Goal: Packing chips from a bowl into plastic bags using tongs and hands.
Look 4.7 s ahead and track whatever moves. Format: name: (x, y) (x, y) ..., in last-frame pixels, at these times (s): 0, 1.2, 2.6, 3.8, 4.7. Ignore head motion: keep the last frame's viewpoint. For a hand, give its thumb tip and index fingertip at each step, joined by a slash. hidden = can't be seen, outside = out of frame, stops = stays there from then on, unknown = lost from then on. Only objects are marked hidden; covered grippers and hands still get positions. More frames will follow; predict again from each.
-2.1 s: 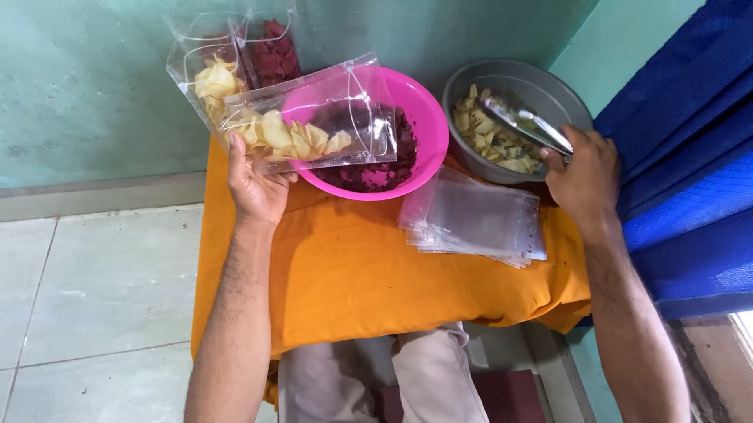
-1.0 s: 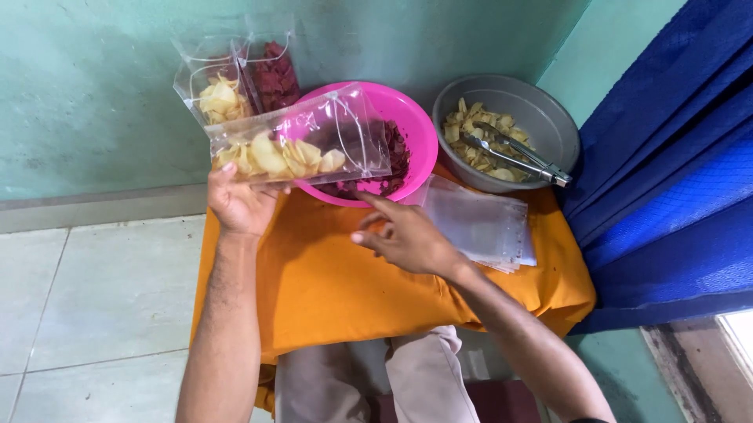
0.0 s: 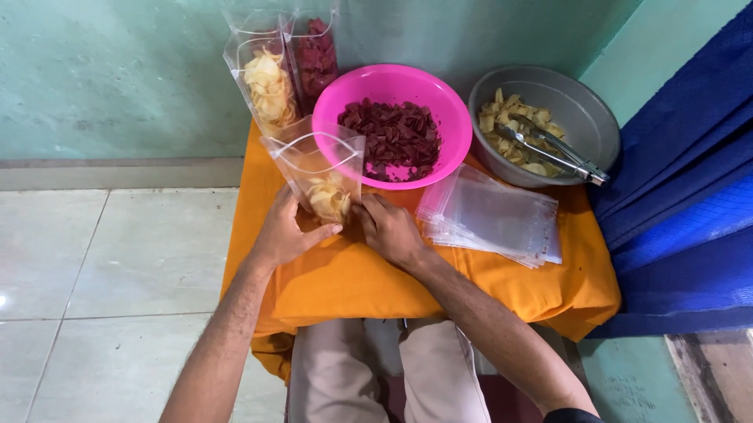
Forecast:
clear plastic bag of yellow chips: (320, 176) (313, 172) (311, 182) (395, 49) (417, 32)
left hand: (338, 234)/(316, 189) (344, 235)/(317, 178) (341, 220)/(326, 195) (390, 138)/(365, 68) (409, 124)/(395, 78)
right hand: (356, 208)/(356, 205) (359, 217)/(352, 215) (337, 248)/(351, 193) (393, 121)/(399, 103) (406, 101)/(419, 66)

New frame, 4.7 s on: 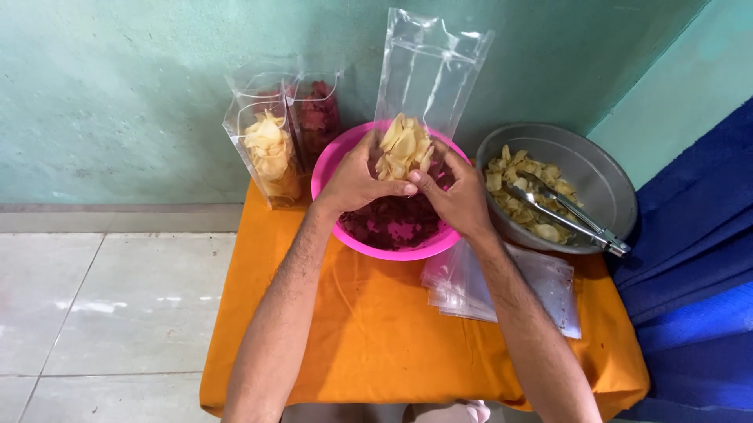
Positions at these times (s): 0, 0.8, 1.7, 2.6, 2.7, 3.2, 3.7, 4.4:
clear plastic bag of yellow chips: (421, 101) (397, 106) (369, 115) (376, 112) (371, 116) (372, 114) (374, 121) (378, 119)
left hand: (412, 193)/(397, 144) (412, 170)/(400, 131) (406, 159)/(390, 125) (400, 158)/(395, 110) (401, 155)/(394, 122) (409, 168)/(408, 132) (396, 153)/(396, 135) (400, 165)/(399, 116)
right hand: (409, 169)/(422, 134) (399, 181)/(423, 138) (402, 184)/(429, 135) (401, 189)/(426, 136) (398, 192)/(422, 139) (415, 174)/(427, 142) (400, 189)/(415, 154) (408, 185)/(416, 155)

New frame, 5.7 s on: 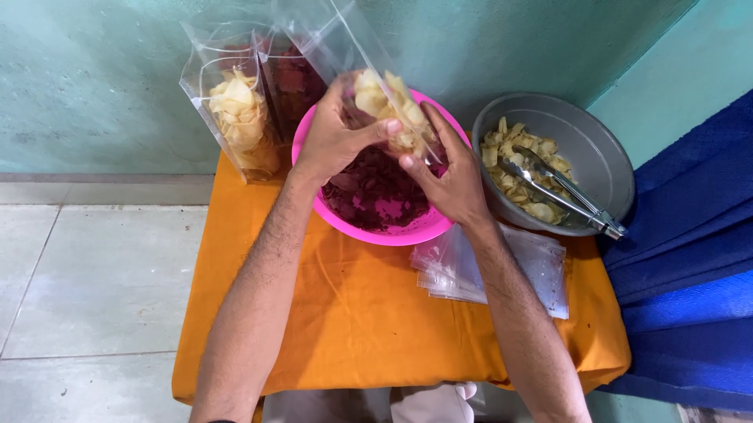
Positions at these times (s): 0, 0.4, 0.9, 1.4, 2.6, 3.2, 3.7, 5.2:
clear plastic bag of yellow chips: (362, 78) (363, 84) (362, 85) (361, 84) (370, 79) (379, 79) (377, 79) (355, 92)
left hand: (397, 125)/(377, 80) (385, 108)/(376, 78) (395, 130)/(379, 72) (390, 118)/(375, 76) (390, 113)/(372, 68) (398, 132)/(376, 62) (394, 123)/(372, 59) (395, 131)/(395, 86)
right hand: (402, 156)/(426, 101) (393, 166)/(426, 100) (403, 157)/(425, 110) (396, 163)/(423, 116) (400, 160)/(431, 110) (403, 160)/(433, 109) (401, 161)/(431, 111) (397, 162)/(466, 94)

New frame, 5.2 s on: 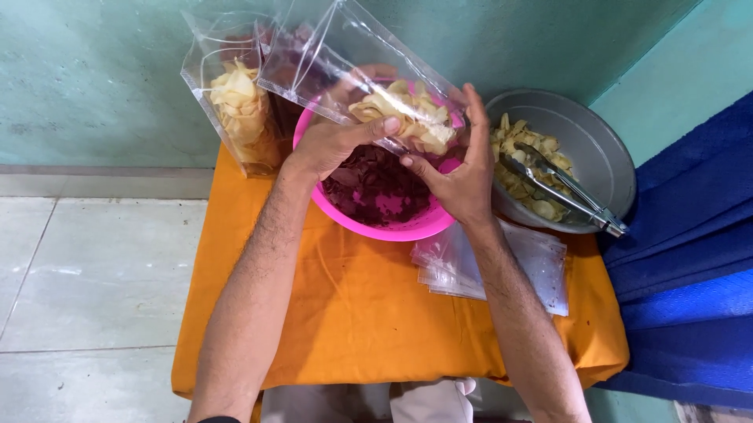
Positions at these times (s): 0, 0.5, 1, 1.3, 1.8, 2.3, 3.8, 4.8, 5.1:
clear plastic bag of yellow chips: (359, 85) (359, 84) (356, 86) (384, 93) (390, 94) (400, 85) (378, 75) (315, 91) (300, 87)
metal tongs: (565, 190) (565, 190) (565, 190) (565, 190) (565, 190) (565, 190) (565, 190) (598, 178) (580, 169)
left hand: (399, 125)/(400, 79) (396, 160)/(400, 66) (397, 149)/(396, 69) (339, 111)/(332, 7) (344, 66)/(345, 46) (357, 76)/(341, 41) (448, 139)/(444, 117) (319, 134)/(323, 120) (344, 164)/(296, 107)
right hand: (401, 157)/(471, 88) (434, 142)/(462, 95) (413, 154)/(454, 99) (445, 146)/(466, 97) (451, 140)/(475, 95) (468, 120)/(494, 90) (443, 128)/(437, 111) (579, 192)/(595, 157) (570, 180)/(570, 159)

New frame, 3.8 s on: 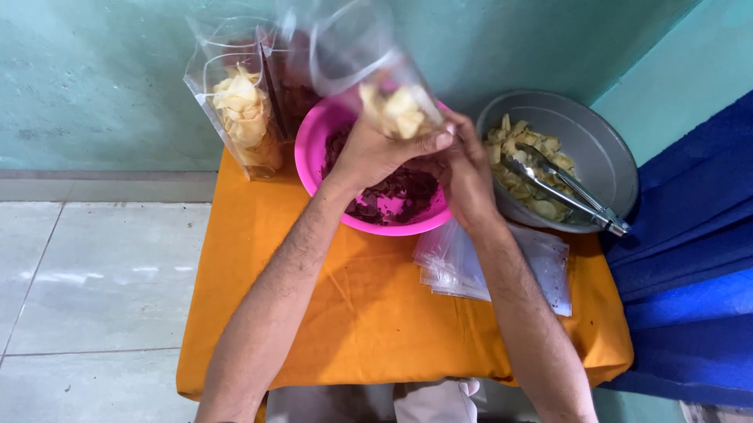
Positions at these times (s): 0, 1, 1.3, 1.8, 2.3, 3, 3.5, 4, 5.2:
clear plastic bag of yellow chips: (376, 78) (314, 94) (299, 91) (382, 115) (379, 120) (379, 139) (384, 144) (383, 155) (346, 96)
metal tongs: (568, 190) (599, 178) (580, 169) (562, 151) (554, 137) (455, 156) (479, 171) (448, 181) (491, 143)
small bunch of yellow chips: hidden hidden hidden (501, 106) (497, 80) (372, 136) (390, 163) hidden hidden
left hand: (446, 140)/(443, 119) (318, 137)/(323, 123) (343, 166)/(296, 110) (340, 164)/(317, 107) (337, 160)/(315, 108) (350, 161)/(329, 117) (344, 161)/(328, 116) (352, 163)/(327, 116) (302, 138)/(282, 106)
right hand: (442, 129)/(435, 112) (579, 192)/(595, 157) (570, 180)/(570, 159) (559, 176)/(581, 146) (562, 180)/(574, 144) (468, 179)/(457, 140) (509, 189)/(501, 148) (458, 196)/(455, 158) (481, 162)/(518, 133)

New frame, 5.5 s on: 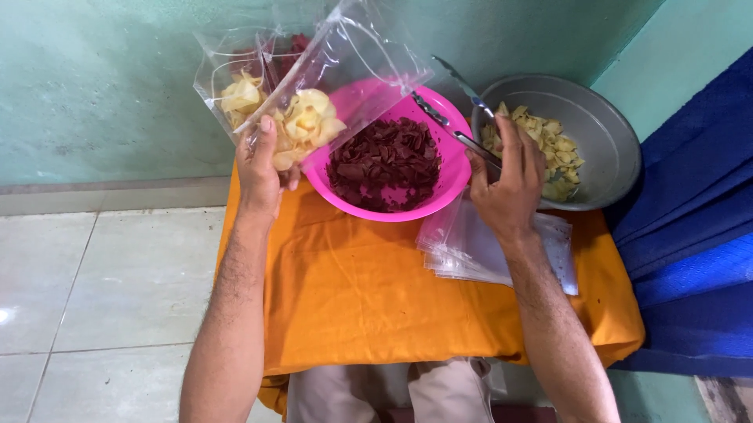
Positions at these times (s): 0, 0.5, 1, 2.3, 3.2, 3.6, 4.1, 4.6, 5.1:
clear plastic bag of yellow chips: (332, 92) (332, 97) (343, 125) (354, 156) (349, 152) (353, 157) (347, 147) (318, 97) (343, 104)
metal tongs: (471, 123) (468, 123) (484, 132) (426, 166) (430, 162) (415, 172) (430, 150) (578, 151) (591, 144)
left hand: (267, 119)/(282, 114) (267, 117)/(277, 110) (280, 125)/(277, 119) (300, 135)/(297, 125) (293, 133)/(293, 121) (294, 138)/(293, 125) (284, 131)/(289, 120) (243, 123)/(287, 105) (282, 134)/(292, 115)
right hand: (467, 147)/(500, 115) (465, 148)/(495, 116) (491, 143)/(507, 115) (455, 165)/(445, 153) (452, 168)/(449, 149) (438, 188)/(437, 168) (464, 184)/(465, 148) (594, 174)/(605, 143) (616, 164)/(607, 133)

